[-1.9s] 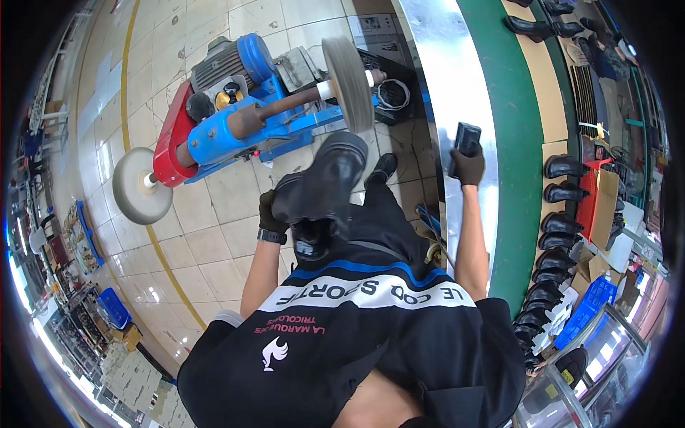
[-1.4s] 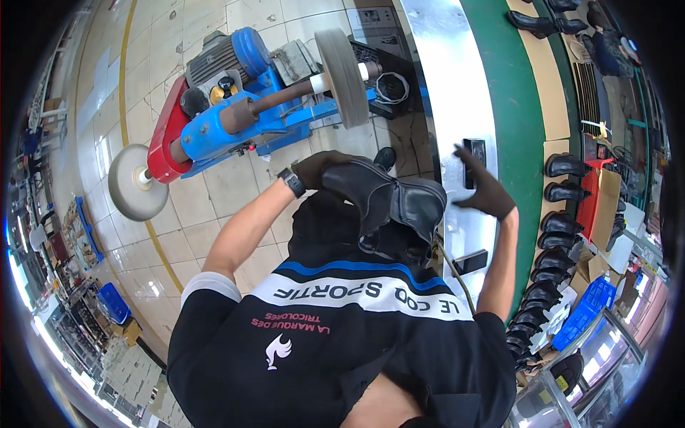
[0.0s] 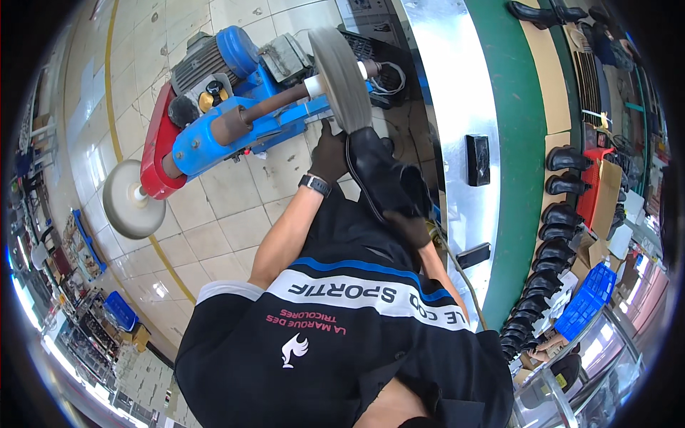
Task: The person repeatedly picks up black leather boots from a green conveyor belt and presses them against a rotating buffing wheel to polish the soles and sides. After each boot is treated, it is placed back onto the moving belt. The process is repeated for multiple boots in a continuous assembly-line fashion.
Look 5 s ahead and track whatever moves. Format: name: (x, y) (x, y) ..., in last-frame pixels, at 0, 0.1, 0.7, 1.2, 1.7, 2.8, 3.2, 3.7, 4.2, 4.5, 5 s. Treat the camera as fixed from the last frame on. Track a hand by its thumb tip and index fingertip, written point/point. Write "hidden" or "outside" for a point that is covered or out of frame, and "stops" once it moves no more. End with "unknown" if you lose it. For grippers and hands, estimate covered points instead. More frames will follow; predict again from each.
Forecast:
black leather ankle boot: (385, 180) (389, 187) (342, 156) (382, 150) (360, 151) (371, 165) (366, 155) (359, 157) (364, 152) (365, 169) (373, 153)
left hand: (329, 119)/(366, 123) (331, 121)/(367, 128) (329, 109)/(356, 111) (337, 116)/(348, 116) (330, 110)/(329, 116) (333, 136)/(343, 139) (334, 116)/(353, 118) (329, 125)/(343, 125) (336, 122)/(341, 120) (325, 138)/(337, 137) (337, 134)/(340, 128)
right hand: (385, 213)/(395, 187) (387, 223)/(401, 186) (362, 168)/(352, 134) (388, 153)/(372, 157) (389, 144)/(375, 149) (374, 159)/(358, 158) (367, 144)/(350, 145) (359, 151)/(356, 152) (361, 148)/(352, 150) (362, 170)/(359, 166) (363, 196)/(395, 149)

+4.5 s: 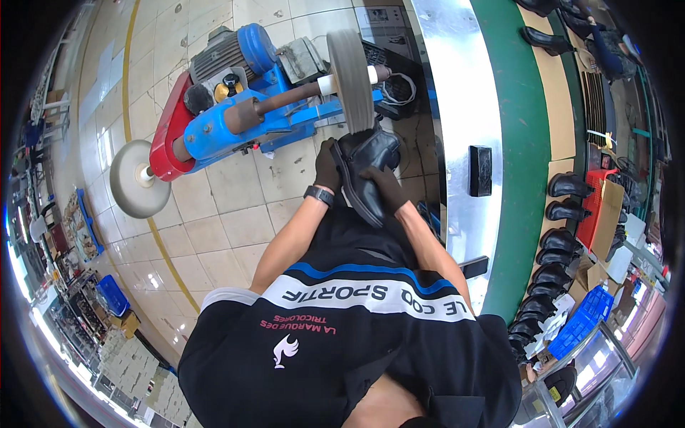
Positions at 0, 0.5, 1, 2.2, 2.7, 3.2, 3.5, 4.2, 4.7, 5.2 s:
black leather ankle boot: (366, 171) (374, 154) (354, 173) (369, 149) (359, 147) (352, 148) (352, 152) (368, 134) (367, 138) (502, 182)
left hand: (328, 139)/(340, 140) (339, 135)/(343, 130) (348, 135)/(358, 132) (341, 148)/(349, 132) (334, 133)/(344, 126) (321, 147)/(322, 142) (331, 164)/(329, 150) (346, 107)/(363, 119) (349, 135)/(357, 131) (446, 186)/(462, 163)
right hand: (362, 172)/(360, 168) (362, 197)/(396, 152) (358, 190)/(377, 159) (394, 140)/(363, 145) (384, 139)/(361, 143) (377, 139)/(368, 137) (389, 126)/(372, 126) (395, 112)/(389, 118) (391, 112)/(383, 120) (525, 206)/(524, 184)

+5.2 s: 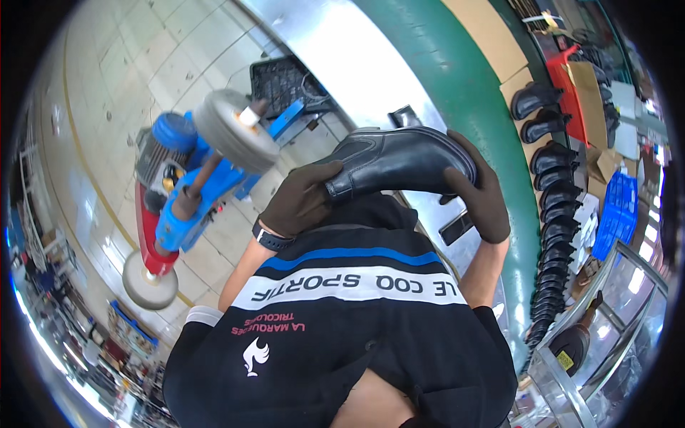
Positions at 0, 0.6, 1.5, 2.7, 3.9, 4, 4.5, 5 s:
black leather ankle boot: (396, 163) (527, 56) (526, 76) stops
black leather ankle boot: outside outside outside (383, 179) (306, 199) (301, 206) (277, 194) (327, 167)
left hand: (340, 197)/(351, 162) (320, 105)/(319, 95) (359, 69)/(353, 54) (325, 141)/(339, 137) (256, 174)/(288, 158) (258, 172)/(288, 160) (265, 159)/(299, 148) (276, 150)/(291, 137)
right hand: (445, 171)/(445, 139) (516, 73)/(511, 70) outside (398, 206)/(401, 184) (321, 231)/(312, 191) (318, 238)/(298, 195) (296, 200)/(277, 175) (312, 167)/(309, 173)

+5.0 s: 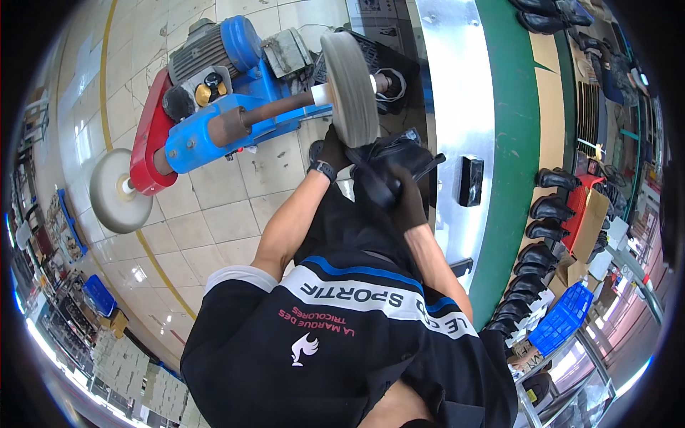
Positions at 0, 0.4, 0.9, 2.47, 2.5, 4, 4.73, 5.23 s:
black leather ankle boot: (391, 169) (345, 166) (348, 172) (371, 190) (372, 187) (384, 177) (378, 183) (359, 180)
left hand: (341, 124)/(356, 120) (294, 134)/(302, 138) (368, 127)/(364, 131) (334, 128)/(353, 133) (335, 128)/(351, 134) (363, 157)/(363, 135) (337, 121)/(367, 124) (333, 142)/(344, 142)
right hand: (395, 167)/(381, 169) (380, 146)/(367, 153) (345, 178)/(347, 169) (370, 184)/(358, 181) (370, 181)/(357, 179) (409, 187)/(375, 181) (413, 191)/(379, 181) (396, 180)/(363, 178)

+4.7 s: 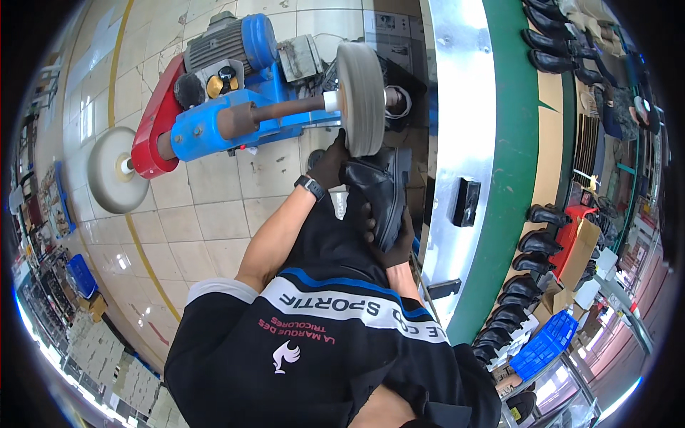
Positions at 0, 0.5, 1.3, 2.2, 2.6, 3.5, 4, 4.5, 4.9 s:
black leather ankle boot: (380, 193) (362, 188) (373, 181) (587, 184) (560, 195) (554, 209) stops
black polishing wax block: (466, 202) (466, 202) (466, 202) (466, 202) (466, 202) (468, 189) (473, 189) (418, 168) (360, 165)
left hand: (346, 129)/(374, 136) (339, 150)/(349, 151) (327, 181)/(337, 166) (440, 134)/(438, 132) (417, 119)/(422, 129) (414, 129)/(417, 138) (434, 171)/(435, 166) (403, 188)/(405, 169) (363, 177)/(359, 167)
right hand: (411, 206)/(380, 193) (396, 194)/(364, 188) (379, 175)/(387, 162) (558, 196)/(559, 193) (533, 183)/(535, 187) (443, 189)/(468, 179) (461, 196)/(472, 199) (406, 181)/(426, 162) (348, 179)/(369, 154)

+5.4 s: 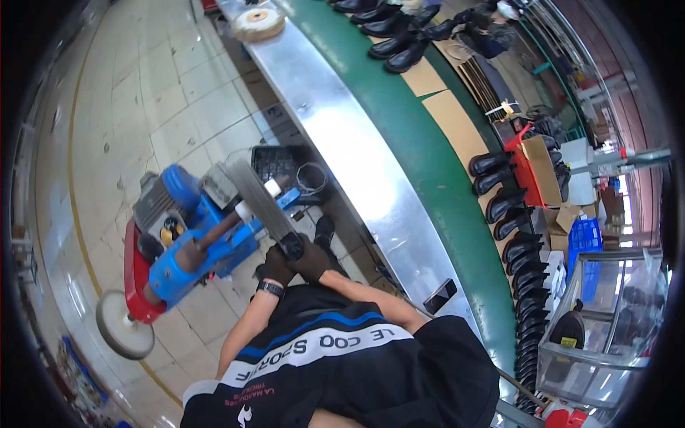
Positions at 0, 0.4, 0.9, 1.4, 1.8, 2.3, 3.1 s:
black leather ankle boot: (407, 56) (407, 56) (407, 56) (407, 56) (407, 56) (410, 60) (422, 88)
black polishing wax block: (291, 247) (291, 246) (288, 247) (388, 213) (409, 228) (411, 242) (407, 244)
left hand: (302, 256)/(299, 244) (298, 258)/(296, 248) (294, 266)/(292, 252) (332, 223)/(335, 212) (415, 82)/(404, 59) (409, 69)/(395, 61) (403, 87)/(411, 77)
right hand: (290, 261)/(298, 238) (282, 263)/(295, 233) (281, 267)/(292, 237) (373, 227)/(387, 220) (394, 240)/(408, 236) (392, 247)/(410, 249) (389, 249)/(406, 249)

